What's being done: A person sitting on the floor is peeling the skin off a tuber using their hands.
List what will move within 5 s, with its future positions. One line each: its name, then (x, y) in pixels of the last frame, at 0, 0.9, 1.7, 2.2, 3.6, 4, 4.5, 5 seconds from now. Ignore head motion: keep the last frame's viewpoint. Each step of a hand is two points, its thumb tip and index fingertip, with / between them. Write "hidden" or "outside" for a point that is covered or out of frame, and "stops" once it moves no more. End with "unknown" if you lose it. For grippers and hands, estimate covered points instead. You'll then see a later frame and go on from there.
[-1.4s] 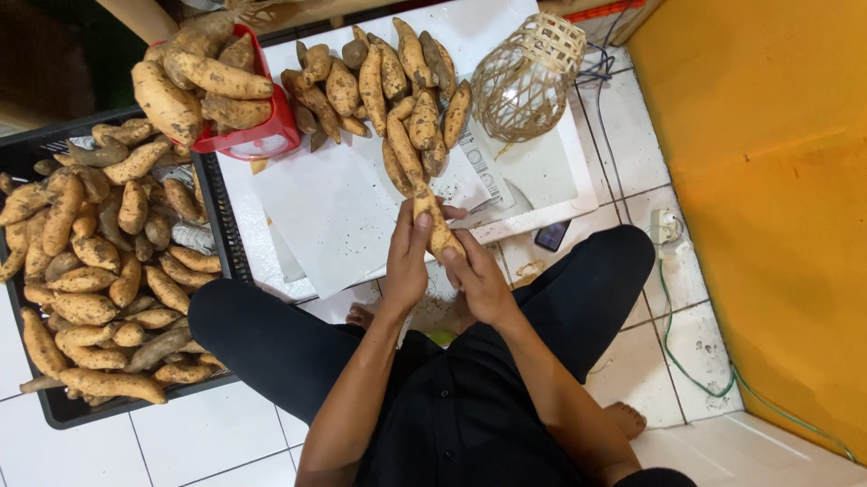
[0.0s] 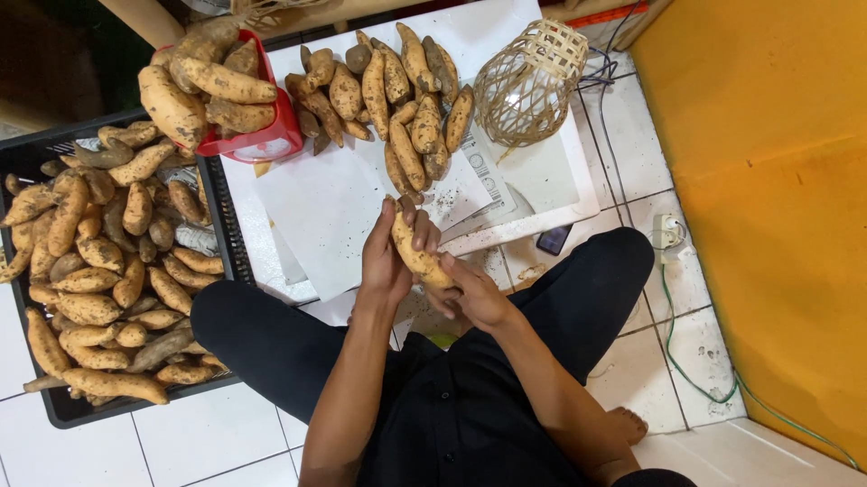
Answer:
light tan sweet potato: (417, 253) (486, 244) (452, 246) (453, 256) (439, 242) (454, 272) (446, 255) (466, 262)
left hand: (381, 204)/(406, 223) (449, 266)/(459, 243) (419, 254)/(445, 265) (437, 264)/(451, 275) (417, 248)/(431, 276) (432, 260)/(469, 290) (452, 273)/(459, 261) (456, 267)/(465, 275)
right hand: (451, 254)/(415, 270) (530, 202)/(503, 214) (482, 219)/(462, 208) (474, 220)/(467, 233) (430, 258)/(442, 215) (459, 240)/(439, 220) (440, 241)/(452, 227) (477, 227)/(476, 238)

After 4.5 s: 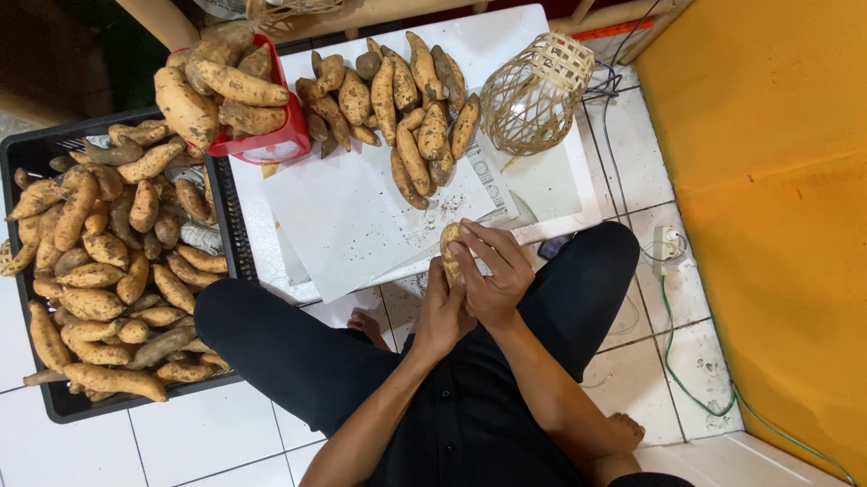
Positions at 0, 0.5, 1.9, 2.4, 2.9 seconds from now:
light tan sweet potato: (452, 257) (471, 264) (435, 252) (412, 259) (434, 235)
left hand: (457, 275)/(465, 264) (462, 269)/(470, 278) (378, 247)/(398, 231) (412, 248)/(418, 242) (296, 204)/(315, 227)
right hand: (447, 243)/(460, 228) (483, 230)/(482, 241) (456, 251)/(444, 260) (431, 255)/(411, 261) (442, 236)/(437, 239)

